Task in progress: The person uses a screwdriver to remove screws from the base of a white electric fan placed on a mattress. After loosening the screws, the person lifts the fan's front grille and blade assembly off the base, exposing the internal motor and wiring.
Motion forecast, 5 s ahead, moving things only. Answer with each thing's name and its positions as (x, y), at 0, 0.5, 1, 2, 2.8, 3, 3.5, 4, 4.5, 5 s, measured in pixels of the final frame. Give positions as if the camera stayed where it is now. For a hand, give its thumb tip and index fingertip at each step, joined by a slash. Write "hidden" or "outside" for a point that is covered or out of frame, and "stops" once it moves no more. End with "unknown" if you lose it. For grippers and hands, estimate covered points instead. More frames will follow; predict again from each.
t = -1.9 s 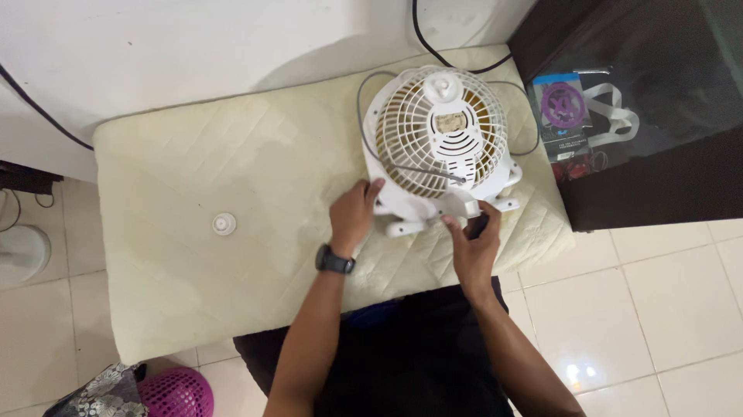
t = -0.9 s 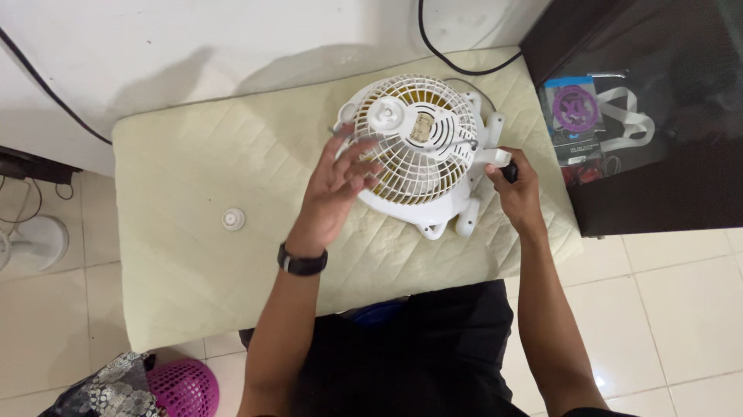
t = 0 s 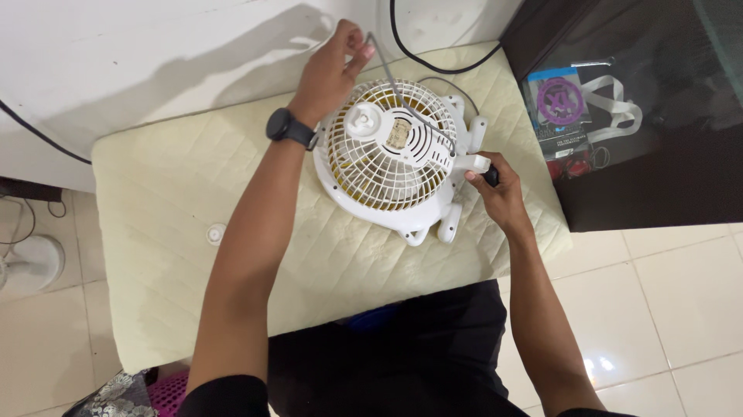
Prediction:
black-handled screwdriver: (491, 176) (490, 177) (505, 177) (503, 91) (520, 180) (532, 185) (474, 196) (404, 210) (398, 213) (389, 212)
left hand: (372, 55)/(361, 44) (486, 117)/(484, 90) (443, 102)/(458, 91) (420, 130)/(429, 120) (307, 110)/(300, 102) (321, 138)/(320, 134) (334, 179)/(330, 175) (339, 192)/(333, 184) stops
right hand: (465, 173)/(472, 158) (465, 175)/(472, 161) (478, 174)/(488, 153) (489, 97)/(486, 93) (519, 149)/(506, 147) (553, 153)/(538, 152) (473, 191)/(476, 182) (401, 216)/(402, 197) (401, 219)/(398, 201) (397, 223)/(386, 209)

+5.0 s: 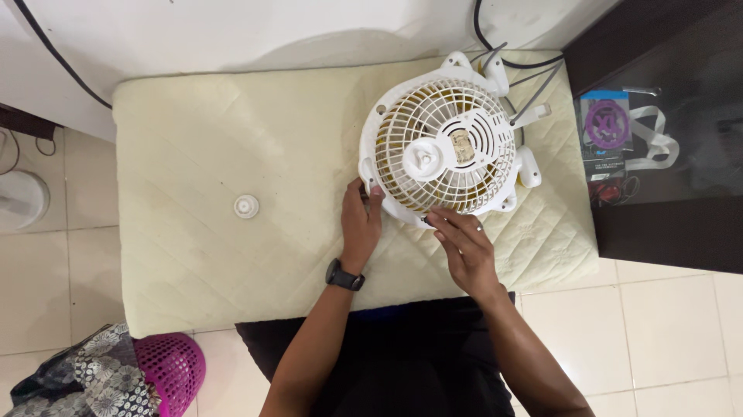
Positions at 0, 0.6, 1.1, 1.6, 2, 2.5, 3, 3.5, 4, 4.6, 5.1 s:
white electric fan: (442, 145) (442, 145) (442, 145) (443, 144) (443, 145) (442, 145) (441, 140) (416, 152) (387, 141) (405, 139) (411, 146)
black-handled screwdriver: (433, 220) (436, 222) (438, 225) (435, 225) (434, 228) (437, 232) (441, 228) (464, 220) (470, 181) (491, 201) (451, 216)
left hand: (378, 188)/(368, 177) (377, 188)/(367, 178) (377, 189)/(369, 178) (377, 188)/(368, 178) (377, 188)/(369, 178) (376, 188)/(368, 178) (368, 162)/(362, 149) (365, 212)/(360, 192) (398, 214)/(385, 194) (362, 194)/(328, 176) (377, 203)/(339, 161)
right hand: (438, 232)/(432, 216) (441, 232)/(443, 215) (436, 237)/(440, 219) (434, 236)/(436, 215) (430, 241)/(431, 216) (425, 250)/(428, 221) (435, 237)/(436, 214) (460, 225)/(465, 207) (463, 186)/(468, 168) (495, 208)/(511, 187) (456, 222)/(461, 203)

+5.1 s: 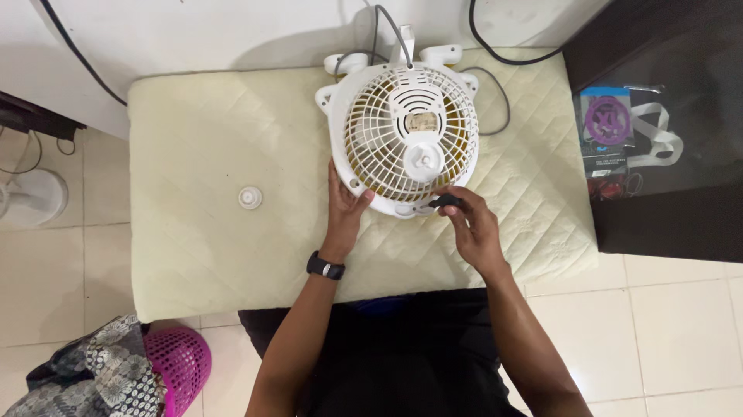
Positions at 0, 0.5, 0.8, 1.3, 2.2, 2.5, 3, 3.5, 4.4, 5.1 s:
black-handled screwdriver: (443, 202) (435, 205) (429, 204) (430, 205) (426, 200) (426, 201) (427, 201) (427, 204) (431, 201) (425, 204)
right hand: (449, 207)/(452, 188) (436, 211)/(435, 193) (438, 209)/(433, 193) (428, 211)/(435, 194) (432, 207)/(429, 189) (433, 208)/(429, 190) (432, 208)/(428, 187) (426, 210)/(425, 190) (430, 208)/(431, 181) (428, 211)/(420, 186)

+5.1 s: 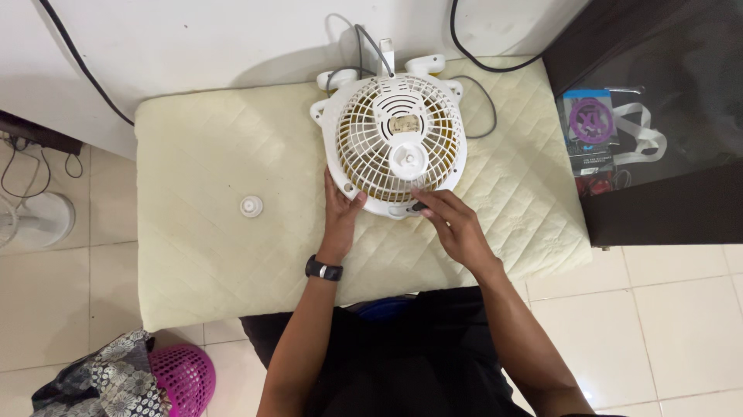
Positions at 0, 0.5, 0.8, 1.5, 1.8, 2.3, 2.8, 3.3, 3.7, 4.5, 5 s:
black-handled screwdriver: (419, 206) (422, 204) (421, 206) (444, 203) (496, 176) (475, 172) (470, 165) (470, 169) (469, 166) (427, 179) (349, 177)
right hand: (423, 213)/(414, 189) (426, 209)/(419, 187) (424, 215)/(418, 188) (442, 206)/(446, 191) (502, 174)/(501, 166) (477, 172)/(480, 152) (482, 169)/(477, 151) (465, 172)/(472, 157) (463, 172)/(477, 155) (438, 186)/(447, 170) (353, 183)/(346, 168)

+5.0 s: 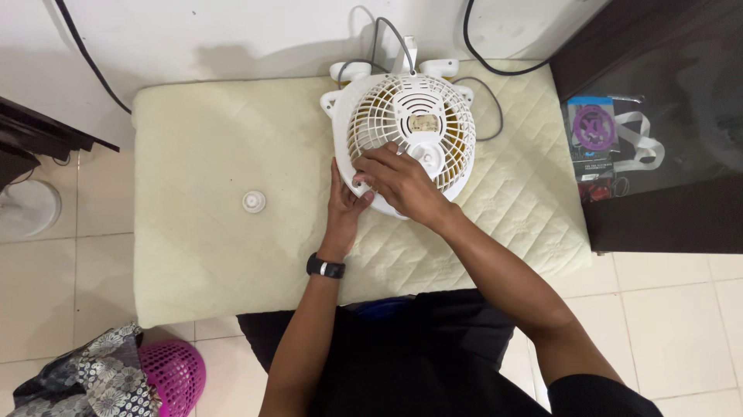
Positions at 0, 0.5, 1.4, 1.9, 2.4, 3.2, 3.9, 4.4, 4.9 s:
black-handled screwdriver: (361, 175) (360, 176) (358, 180) (355, 183) (382, 181) (506, 152) (486, 149) stops
small round white cap: (253, 202) (253, 202) (253, 202) (253, 202) (264, 202) (327, 169) (332, 166) stops
left hand: (373, 195)/(336, 157) (372, 195)/(336, 157) (370, 194)/(335, 158) (367, 196)/(335, 160) (272, 207)/(256, 186) (332, 163)/(322, 160) (337, 161)/(328, 156) stops
right hand: (364, 181)/(359, 165) (363, 186)/(353, 165) (365, 189)/(346, 163) (351, 201)/(350, 176) (384, 180)/(384, 166) (515, 148)/(514, 133) (492, 146)/(491, 128) (494, 145)/(494, 128) (502, 146)/(499, 129)

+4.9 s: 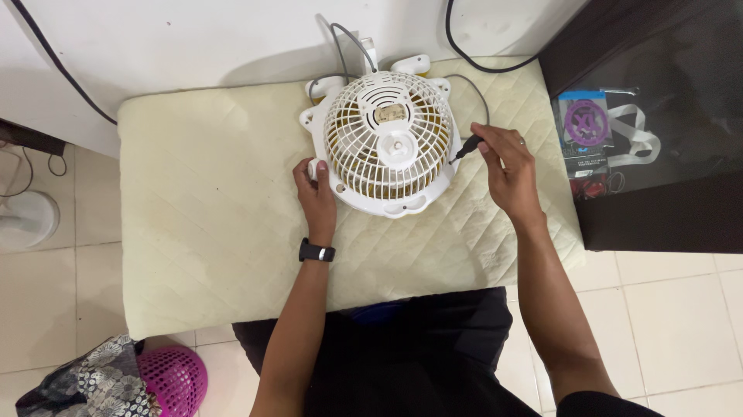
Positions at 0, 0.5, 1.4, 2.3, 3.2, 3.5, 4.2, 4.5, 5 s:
right hand: (479, 143)/(474, 125) (471, 150)/(470, 134) (471, 150)/(470, 130) (459, 154)/(476, 137) (486, 143)/(485, 121) (476, 140)/(478, 123) (462, 147)/(473, 134) (474, 141)/(477, 124) (467, 152)/(466, 132)

